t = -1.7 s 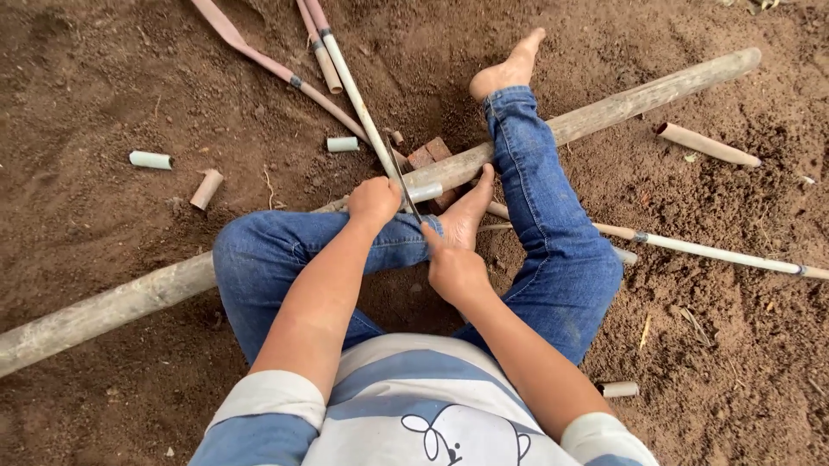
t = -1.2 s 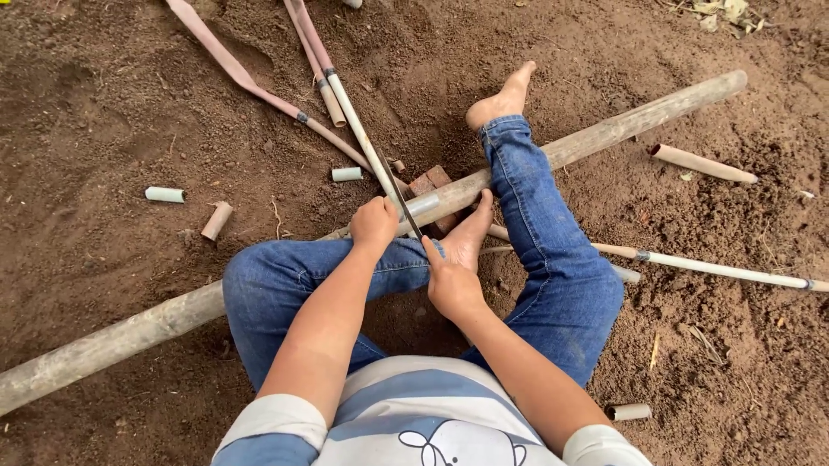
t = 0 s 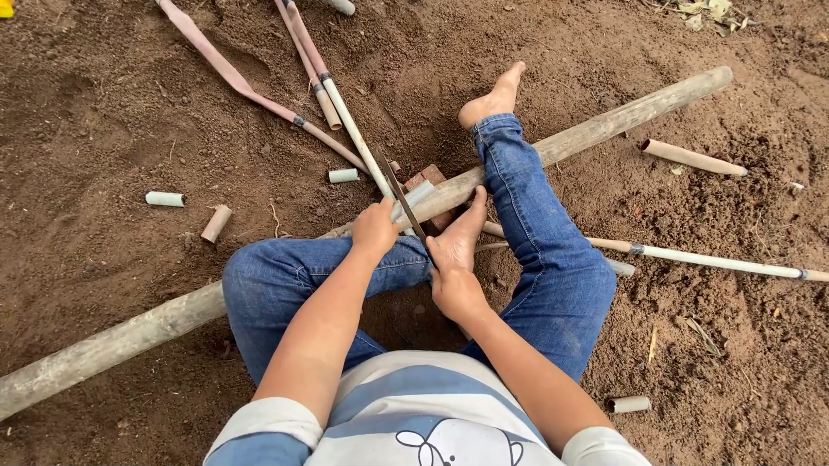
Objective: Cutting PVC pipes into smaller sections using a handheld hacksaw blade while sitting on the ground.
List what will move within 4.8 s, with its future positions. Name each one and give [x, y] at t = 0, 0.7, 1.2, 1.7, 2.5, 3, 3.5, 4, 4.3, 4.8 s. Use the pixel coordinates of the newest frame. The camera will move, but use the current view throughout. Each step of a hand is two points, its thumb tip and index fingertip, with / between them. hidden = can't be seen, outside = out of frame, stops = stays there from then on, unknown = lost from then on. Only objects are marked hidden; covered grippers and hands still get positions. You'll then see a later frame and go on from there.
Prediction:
hacksaw blade with taped handle: [407, 208] [414, 224] [408, 222] [414, 238] [412, 236] [402, 211] [405, 207] [411, 207] [412, 200] [404, 213]
short gray PVC pipe: [411, 199] [403, 197] [404, 202] [400, 200] [403, 201] [411, 218] [413, 203] [407, 201] stops
left hand: [393, 223]/[388, 209] [385, 204]/[383, 210] [380, 202]/[380, 215] [374, 199]/[375, 214] [372, 198]/[375, 214] [384, 203]/[383, 219] [390, 209]/[384, 213] [397, 220]/[387, 203] [395, 219]/[384, 209] [387, 221]/[377, 213]
right hand: [484, 171]/[479, 202] [443, 280]/[437, 247] [438, 275]/[439, 280] [456, 303]/[445, 271] [452, 292]/[440, 259] [431, 269]/[423, 237] [420, 267]/[434, 276] [434, 260]/[432, 221] [438, 253]/[427, 217] [428, 263]/[420, 227]

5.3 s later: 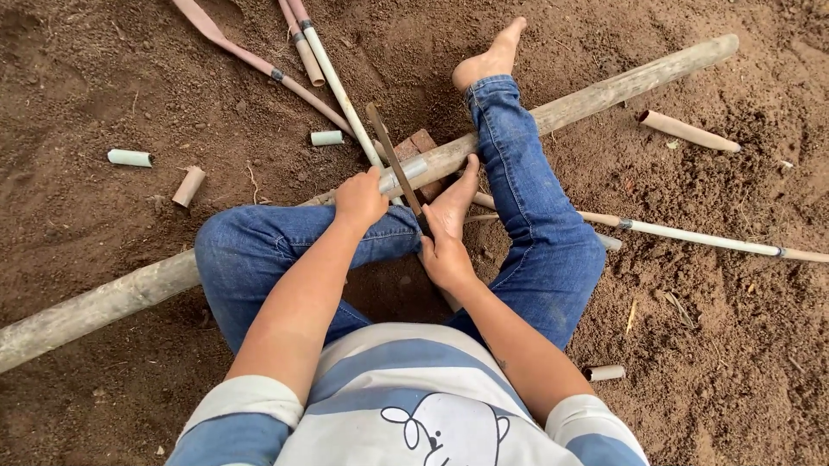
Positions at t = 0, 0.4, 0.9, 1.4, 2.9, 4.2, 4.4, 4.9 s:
hacksaw blade with taped handle: [403, 180] [393, 177] [398, 190] [392, 186] [390, 177] [398, 185] [406, 201] [403, 201]
short gray PVC pipe: [402, 175] [400, 174] [398, 172] [399, 177] [380, 161] [401, 174] stops
left hand: [381, 193]/[373, 184] [383, 196]/[374, 185] [386, 195]/[372, 187] [387, 201]/[372, 192] [368, 185]/[355, 174] [387, 197]/[377, 190] stops
right hand: [424, 240]/[424, 205] [427, 232]/[416, 193] [426, 254]/[420, 218] [426, 235]/[413, 199] [427, 247]/[414, 210] [436, 241]/[421, 205] [444, 265]/[432, 230] [445, 265]/[433, 230]

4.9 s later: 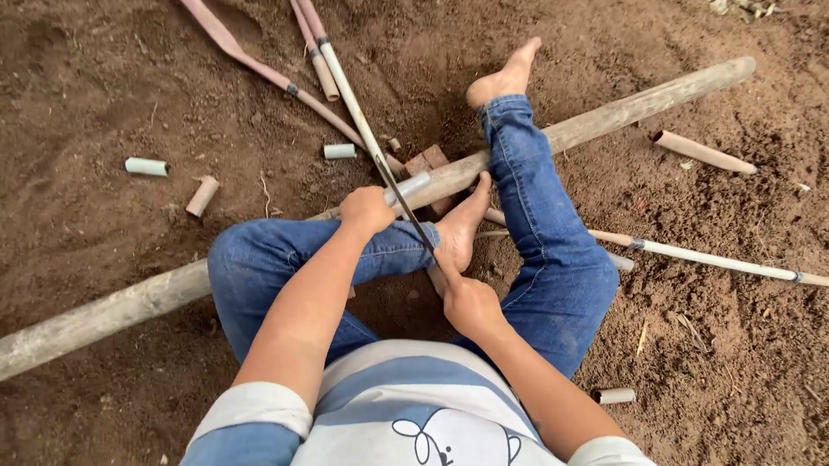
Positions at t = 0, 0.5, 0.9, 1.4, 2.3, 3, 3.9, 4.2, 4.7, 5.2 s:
hacksaw blade with taped handle: [411, 215] [413, 215] [404, 198] [418, 199] [405, 203] [400, 193] [406, 200] [400, 219] [398, 219] [394, 204]
short gray PVC pipe: [405, 189] [410, 187] [411, 184] [423, 181] [415, 195] [393, 181] [390, 185] [393, 190] [404, 196] [409, 201]
left hand: [392, 210]/[379, 200] [393, 208]/[382, 198] [394, 209]/[385, 203] [403, 204]/[397, 210] [394, 214]/[387, 214] [377, 206]/[367, 195] [374, 211]/[365, 199] [374, 212]/[365, 205] [387, 216]/[376, 214] [386, 220]/[377, 216]
right hand: [451, 280]/[440, 244] [452, 276]/[439, 240] [437, 249]/[425, 238] [453, 260]/[443, 228] [430, 256]/[433, 244] [437, 263]/[423, 224] [434, 242]/[472, 192] [437, 286]/[423, 246] [423, 274]/[433, 294] [423, 264]/[416, 228]

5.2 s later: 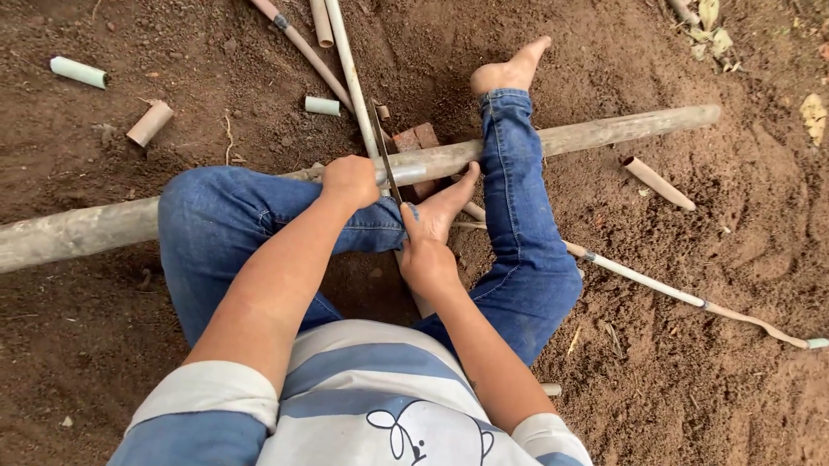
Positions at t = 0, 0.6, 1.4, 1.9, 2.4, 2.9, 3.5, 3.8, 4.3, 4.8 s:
hacksaw blade with taped handle: [390, 175] [401, 176] [428, 155] [442, 166] [426, 174] [406, 179] stops
short gray PVC pipe: [399, 175] [404, 168] [390, 143] [403, 163] stops
left hand: [373, 190]/[362, 185] [383, 181]/[373, 172] [378, 166]/[363, 156] [383, 177]/[373, 163] [379, 181]/[374, 163] [383, 183]/[372, 167] stops
right hand: [410, 242]/[408, 204] [415, 247]/[419, 213] [438, 246]/[429, 229] [433, 249]/[433, 247] [427, 250]/[421, 254] [429, 247]/[433, 224] [425, 253]/[425, 217] [423, 249]/[421, 261] [428, 251]/[424, 239] [428, 252]/[425, 248]

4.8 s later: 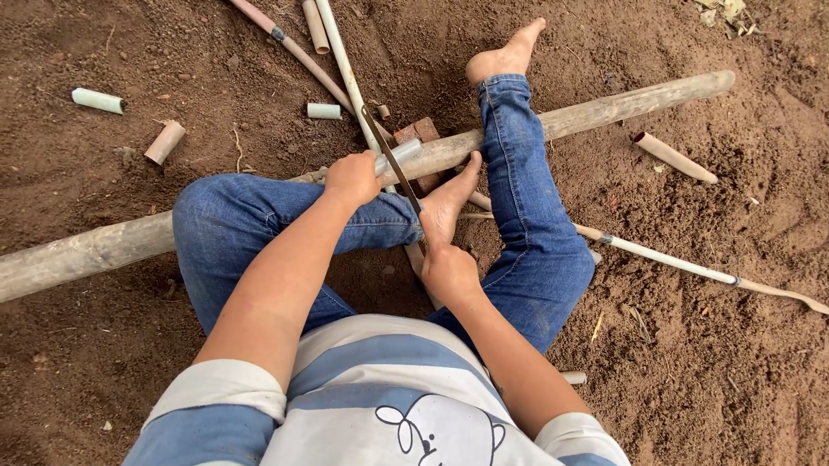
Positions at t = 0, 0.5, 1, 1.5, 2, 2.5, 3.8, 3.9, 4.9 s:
hacksaw blade with taped handle: [396, 171] [411, 173] [402, 175] [399, 179] [391, 169] [394, 175] [383, 164] [384, 168] [383, 160]
left hand: [382, 175]/[367, 169] [389, 172]/[370, 162] [389, 177]/[373, 160] [369, 150]/[365, 158] [359, 145]/[356, 159] [349, 140]/[349, 153] [363, 142]/[359, 152] stops
right hand: [429, 244]/[426, 240] [432, 244]/[433, 239] [429, 248]/[431, 233] [430, 252]/[428, 230] [426, 244]/[420, 215] [427, 248]/[425, 235] [421, 236]/[412, 198] [418, 241]/[408, 202] [421, 227]/[411, 189]

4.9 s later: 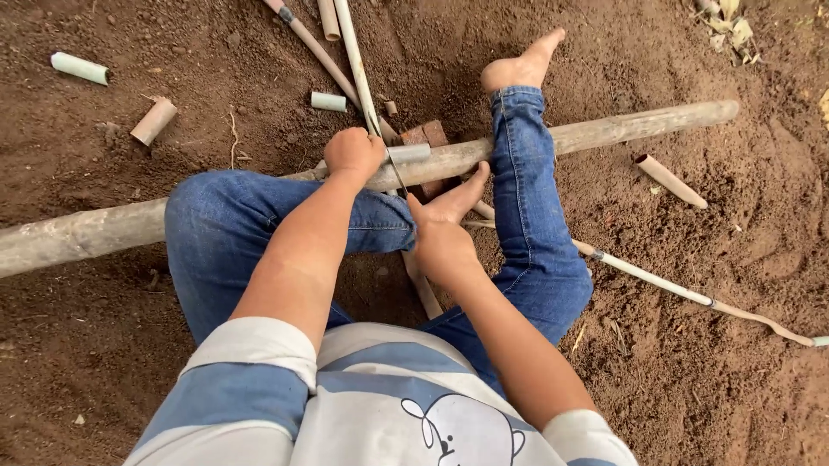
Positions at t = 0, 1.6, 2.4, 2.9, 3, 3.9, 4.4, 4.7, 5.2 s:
hacksaw blade with taped handle: [392, 164] [390, 186] [403, 196] [401, 190] [400, 189] [394, 174] [397, 178] [400, 178] [397, 185]
left hand: [371, 144]/[366, 154] [365, 152]/[356, 168] [383, 179]/[372, 162] [377, 153]/[364, 179] [371, 150]/[360, 178] [368, 152]/[359, 168] [371, 150]/[360, 156] [378, 169]/[371, 158] [373, 177]/[370, 158]
right hand: [425, 234]/[419, 196] [416, 261]/[420, 249] [425, 253]/[433, 260] [433, 253]/[430, 230] [427, 256]/[424, 233] [421, 251]/[419, 214] [418, 254]/[416, 225] [417, 256]/[419, 232] [415, 260]/[413, 233]

